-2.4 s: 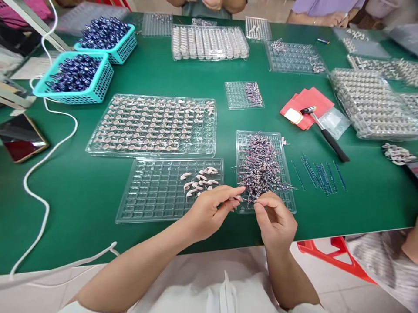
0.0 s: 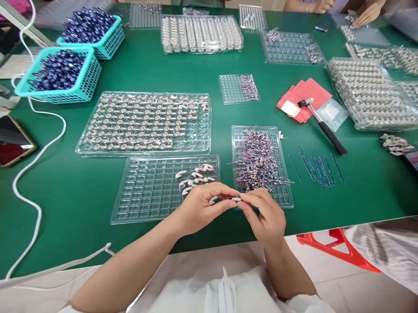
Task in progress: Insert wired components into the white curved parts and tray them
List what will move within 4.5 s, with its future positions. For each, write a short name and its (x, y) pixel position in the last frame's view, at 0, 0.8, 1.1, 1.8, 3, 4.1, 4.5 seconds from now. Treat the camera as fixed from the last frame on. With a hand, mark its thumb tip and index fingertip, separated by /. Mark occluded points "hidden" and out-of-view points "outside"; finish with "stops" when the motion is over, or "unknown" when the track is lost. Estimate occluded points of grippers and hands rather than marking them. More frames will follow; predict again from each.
white curved earbud shell: (234, 199) (238, 201) (237, 201) (236, 201) (240, 205) stops
left hand: (235, 201)/(240, 199) (235, 201)/(241, 201) (233, 202)/(240, 201) (232, 201)/(241, 202) (236, 207)/(244, 206) stops
right hand: (242, 204)/(240, 197) (247, 205)/(243, 200) (245, 206)/(242, 202) (243, 206)/(238, 201) (245, 208)/(242, 205) stops

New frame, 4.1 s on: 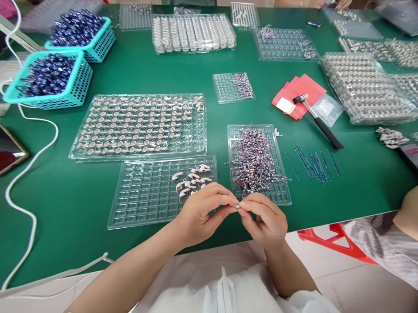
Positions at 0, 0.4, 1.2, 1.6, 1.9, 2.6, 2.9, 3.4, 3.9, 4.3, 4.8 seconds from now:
white curved earbud shell: (236, 206) (236, 205) (230, 194) (229, 193) (228, 192) (231, 199) (230, 201) (222, 200) (218, 198) (218, 198) (212, 194)
left hand: (233, 207)/(241, 206) (233, 207)/(241, 206) (231, 198)/(234, 196) (231, 193)/(232, 197) (231, 190)/(232, 197) (231, 204)/(232, 200) (229, 205)/(232, 204) (221, 203)/(222, 200) (218, 202)/(219, 195) (216, 202)/(218, 197) (212, 197)/(213, 193)

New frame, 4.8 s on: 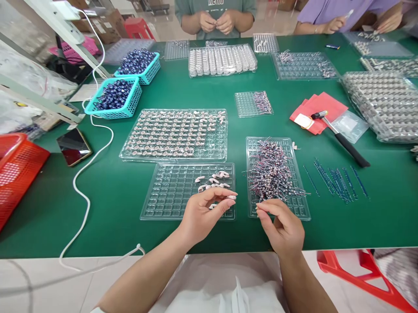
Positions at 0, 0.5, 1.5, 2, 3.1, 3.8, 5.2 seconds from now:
white curved earbud shell: (231, 198) (221, 199) (219, 201) hidden (191, 201) stops
small wired component: (257, 207) (257, 207) (256, 206) (257, 207) (284, 202) hidden (249, 208)
left hand: (233, 200)/(234, 197) (224, 195)/(224, 194) (220, 195)/(224, 196) (195, 194)/(196, 195) (202, 144)/(198, 147) (211, 151)/(209, 147) (247, 199)/(252, 214)
right hand: (261, 212)/(257, 208) (261, 213)/(257, 209) (260, 210)/(256, 207) (261, 212)/(257, 209) (288, 208)/(284, 203) (276, 206)/(274, 207) (256, 215)/(250, 211)

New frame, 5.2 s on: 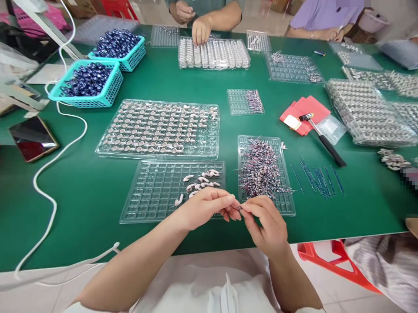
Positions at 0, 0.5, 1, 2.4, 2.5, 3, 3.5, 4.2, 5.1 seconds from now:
small wired component: (240, 207) (238, 207) (241, 206) (239, 210) (239, 210) (238, 212) (241, 215) (242, 218) (245, 219)
left hand: (238, 198)/(242, 212) (240, 203)/(239, 214) (243, 208)/(240, 215) (241, 209)/(235, 217) (241, 208)/(234, 217) (239, 208)/(233, 219) (242, 212)/(235, 222) (239, 214)/(231, 225) (234, 213)/(228, 226)
right hand: (246, 213)/(241, 209) (246, 213)/(241, 209) (245, 213)/(241, 209) (244, 214)/(240, 212) (244, 214)/(240, 212) (243, 216)/(241, 215) (247, 221)/(245, 218) (251, 221)/(249, 220) (258, 223)/(254, 223)

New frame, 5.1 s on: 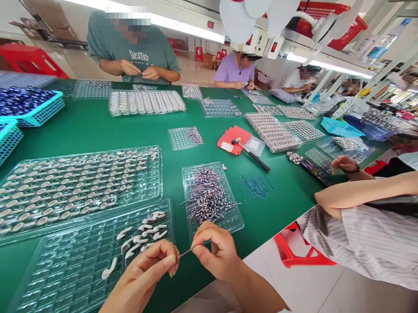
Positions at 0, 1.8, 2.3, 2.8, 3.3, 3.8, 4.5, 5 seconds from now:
small wired component: (186, 252) (191, 246) (188, 247) (193, 242) (205, 233) (198, 232) stops
white curved earbud shell: hidden hidden hidden hidden hidden hidden (155, 155) (160, 182)
right hand: (196, 250)/(195, 252) (198, 246)/(197, 247) (196, 244)/(194, 245) (201, 239)/(196, 242) (211, 232)/(207, 233) (205, 234)/(202, 236) (205, 232)/(201, 235) (207, 231)/(204, 234)

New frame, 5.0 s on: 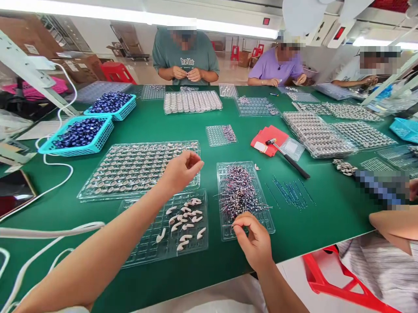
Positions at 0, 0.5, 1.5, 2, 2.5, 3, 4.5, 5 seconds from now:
small wired component: (229, 226) (217, 241) hidden hidden hidden hidden hidden hidden
white curved earbud shell: (198, 173) (205, 222) (198, 211) (197, 211) (202, 226) hidden hidden hidden
white curved earbud shell: (257, 168) (257, 168) (257, 168) (259, 167) (223, 224) (215, 233) (209, 234) (208, 234)
left hand: (202, 163)/(199, 162) (206, 219)/(210, 217) (196, 209)/(201, 209) (195, 208)/(202, 205) (201, 224)/(208, 223) (196, 226)/(210, 225) (198, 230)/(207, 230) (200, 236)/(207, 229)
right hand: (237, 227)/(234, 229) (226, 241)/(222, 241) (265, 167)/(264, 165) (259, 169)/(257, 169) (231, 230)/(220, 226) (222, 240)/(211, 233) (216, 238)/(210, 232) (216, 240)/(210, 232)

